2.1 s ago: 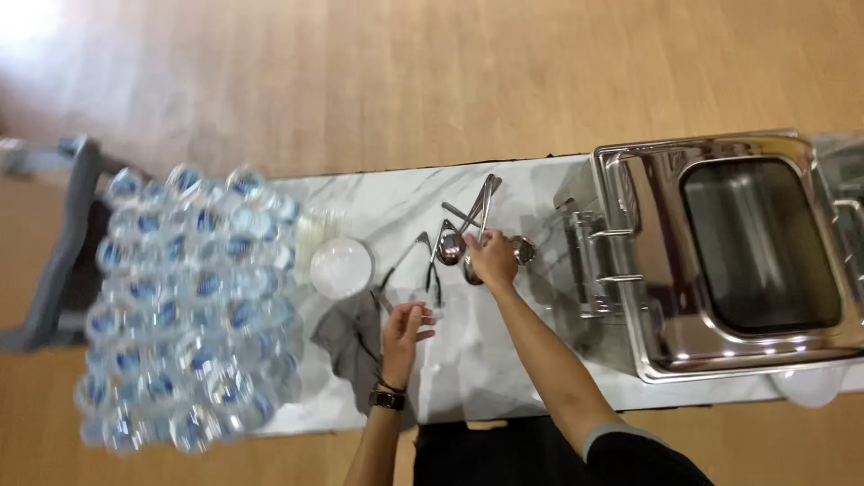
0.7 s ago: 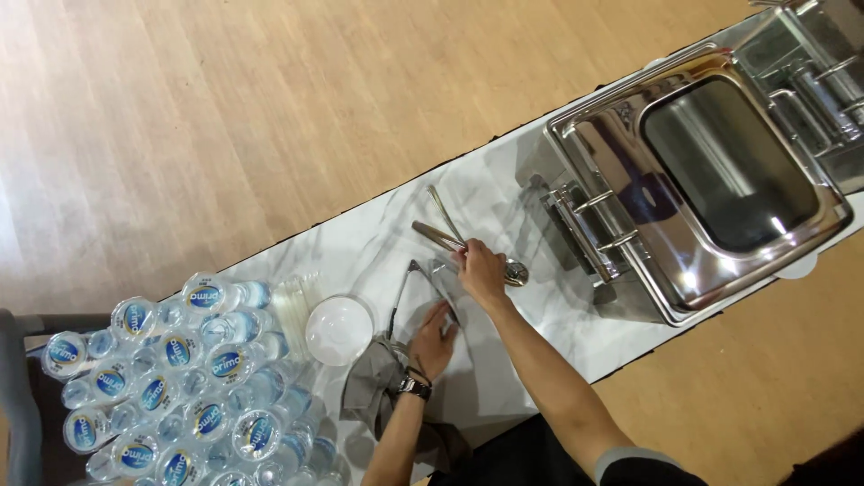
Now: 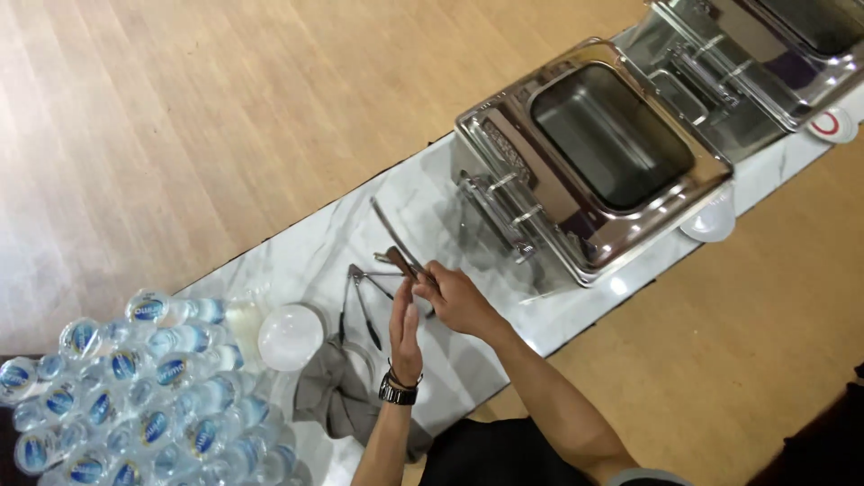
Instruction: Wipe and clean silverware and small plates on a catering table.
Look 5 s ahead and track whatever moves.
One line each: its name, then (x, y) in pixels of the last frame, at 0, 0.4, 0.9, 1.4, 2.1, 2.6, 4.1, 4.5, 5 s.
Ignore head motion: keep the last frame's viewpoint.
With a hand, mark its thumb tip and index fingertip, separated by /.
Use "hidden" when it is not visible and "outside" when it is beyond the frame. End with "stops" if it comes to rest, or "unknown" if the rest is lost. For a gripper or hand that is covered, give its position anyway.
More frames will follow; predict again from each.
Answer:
steel serving spoon: hidden hidden (697, 349) (761, 276) (724, 196) (682, 214) (689, 190) stops
steel serving spoon: hidden hidden hidden hidden hidden hidden hidden (819, 211) outside
left hand: (410, 308)/(406, 282) (553, 347)/(574, 347) (678, 354)/(689, 360) (682, 285)/(684, 292) (690, 284)/(691, 287) (718, 290)/(719, 294) (776, 269)/(779, 275) (742, 259)/(754, 265) (789, 249)/(805, 268)
right hand: (417, 287)/(426, 286) (555, 365)/(541, 360) (741, 379)/(740, 378) (794, 269)/(789, 258) (760, 196)/(754, 190) (711, 213)/(707, 214) (763, 261)/(750, 269) (828, 194)/(812, 203) outside

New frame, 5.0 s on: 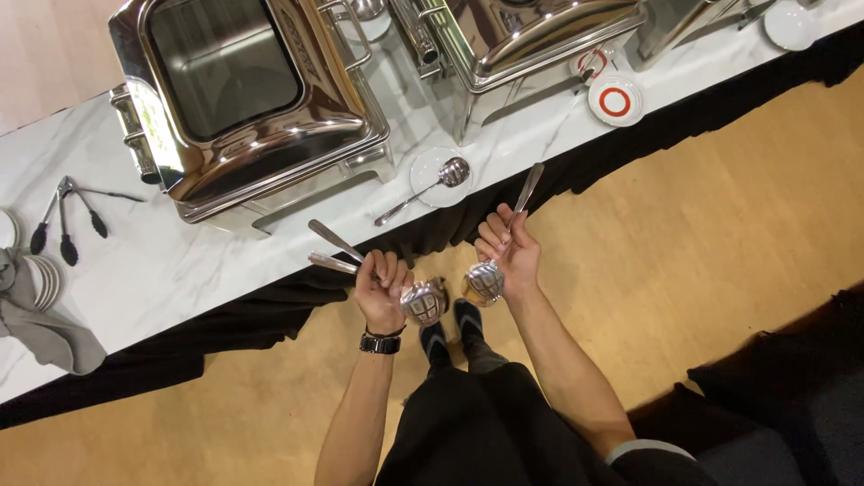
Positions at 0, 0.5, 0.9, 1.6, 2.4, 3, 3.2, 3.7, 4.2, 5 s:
steel serving spoon: (506, 232) (490, 235) (425, 256) (314, 248) (186, 218) (206, 216) (205, 220) (184, 239) (181, 245) (126, 212)
steel serving spoon: (378, 277) (376, 272) (355, 271) (220, 305) (140, 263) (140, 272) (140, 272) (140, 272) (140, 272) (52, 278)
steel serving spoon: (375, 265) (367, 262) (357, 265) (243, 305) (183, 260) (176, 277) stops
gray cloth: (38, 319) (38, 319) (38, 319) (38, 319) (38, 319) (1, 262) (19, 267) (38, 263) (171, 228) (148, 248)
left hand: (369, 254)/(379, 276) (359, 253)/(379, 264) (343, 256)/(361, 244) (214, 306)/(219, 287) (162, 263)/(169, 258) (36, 277)/outside (27, 297)/outside (10, 285)/outside (120, 250)/(117, 243) (55, 281)/(55, 282)
right hand: (524, 209)/(504, 211) (504, 210)/(467, 210) (419, 251)/(416, 272) (291, 245)/(294, 260) (169, 225)/(187, 222) (193, 222)/(210, 216) (195, 226)/(211, 208) (158, 231)/(166, 237) (148, 231)/(176, 231) (90, 240)/(132, 190)

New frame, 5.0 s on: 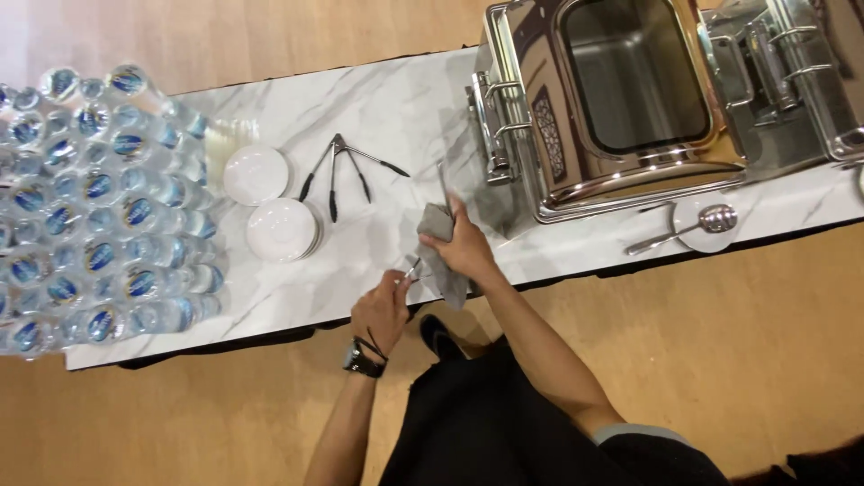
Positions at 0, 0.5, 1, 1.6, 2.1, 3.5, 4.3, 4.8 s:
steel serving spoon: (452, 216) (480, 249) (622, 298) (814, 446) outside outside outside outside
steel serving spoon: (408, 275) (442, 301) (581, 353) (763, 462) outside outside outside outside
gray cloth: (441, 251) (475, 284) (589, 338) (781, 465) outside outside outside outside
left hand: (407, 278)/(401, 278) (434, 311)/(429, 312) (567, 365)/(557, 361) (749, 468)/(735, 459) outside outside outside outside
right hand: (420, 240)/(453, 194) (458, 280)/(486, 266) (608, 325)/(619, 311) (805, 463)/(820, 447) outside outside outside outside

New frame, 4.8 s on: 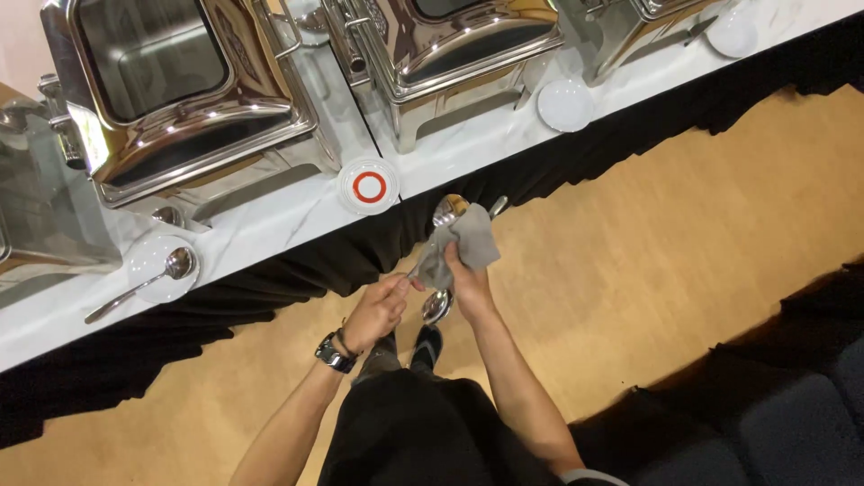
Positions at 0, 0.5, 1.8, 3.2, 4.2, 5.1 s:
steel serving spoon: (463, 262) (494, 236) (384, 264) (340, 370) (253, 390) (327, 390)
steel serving spoon: (427, 250) (410, 238) (217, 244) stops
gray cloth: (458, 247) (458, 243) (366, 253) (321, 393) (199, 395) (302, 341)
left hand: (406, 282)/(420, 293) (381, 258)/(388, 271) (361, 246)/(361, 230) (311, 392)/(293, 371) (114, 427)/(170, 372) (298, 344)/(278, 330)
right hand: (452, 244)/(448, 235) (484, 214)/(473, 216) (356, 271)/(367, 247) (355, 360)/(371, 351) (293, 388)/(305, 391) (352, 399)/(365, 402)

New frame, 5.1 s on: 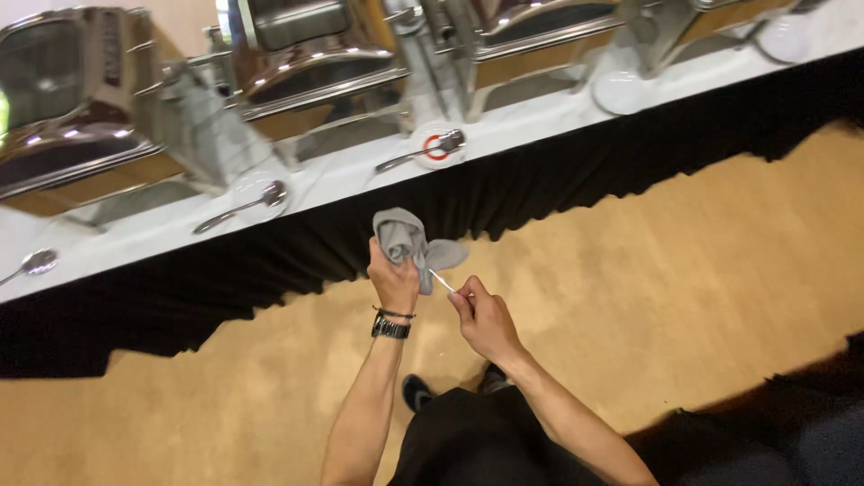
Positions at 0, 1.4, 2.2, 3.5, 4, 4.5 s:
steel serving spoon: (437, 277) (534, 183) (537, 142) (575, 108) stops
gray cloth: (409, 246) (480, 213) (451, 175) (480, 174) (412, 242) (353, 363)
left hand: (405, 248)/(390, 232) (480, 225)/(489, 215) (460, 174)/(449, 191) (484, 171)/(485, 197) (409, 241)/(418, 238) (339, 373)/(354, 351)
right hand: (452, 295)/(462, 301) (551, 184)/(535, 198) (535, 142)/(527, 148) (529, 131)/(526, 143) (426, 212)/(424, 219) (358, 271)/(359, 279)

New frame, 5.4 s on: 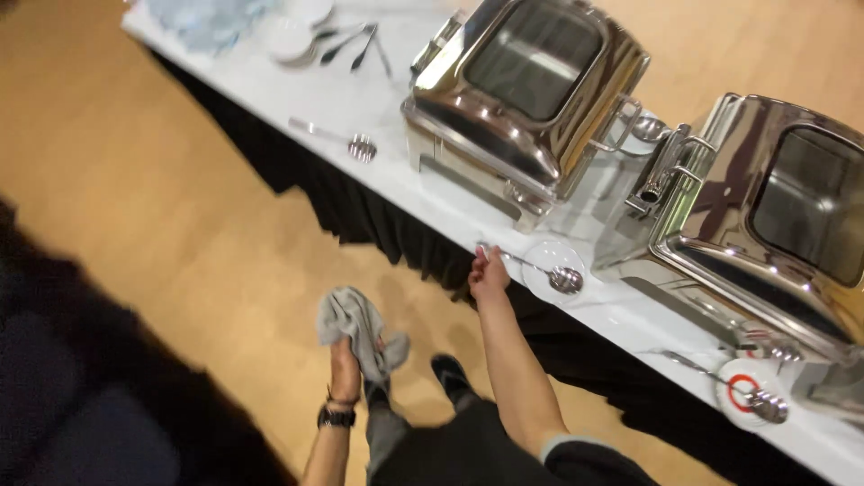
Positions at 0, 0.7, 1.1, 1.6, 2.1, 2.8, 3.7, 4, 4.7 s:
steel serving spoon: (531, 265) (342, 219) (337, 233) (348, 260) (358, 271) (365, 239) (318, 245) (269, 219) (212, 177)
gray cloth: (358, 328) (352, 219) (351, 204) (351, 218) (367, 236) (380, 203) (330, 210) (293, 190) (242, 212)
left hand: (349, 328)/(363, 317) (350, 223)/(370, 218) (361, 201)/(359, 197) (363, 210)/(360, 200) (372, 230)/(378, 232) (387, 202)/(377, 189) (342, 205)/(341, 194) (302, 186)/(305, 176) (207, 193)/(269, 196)
right hand: (493, 243)/(481, 248) (374, 277)/(365, 275) (374, 279)/(373, 293) (383, 307)/(381, 323) (389, 316)/(385, 332) (398, 277)/(392, 286) (359, 281)/(353, 280) (318, 268)/(314, 267) (277, 245)/(272, 245)

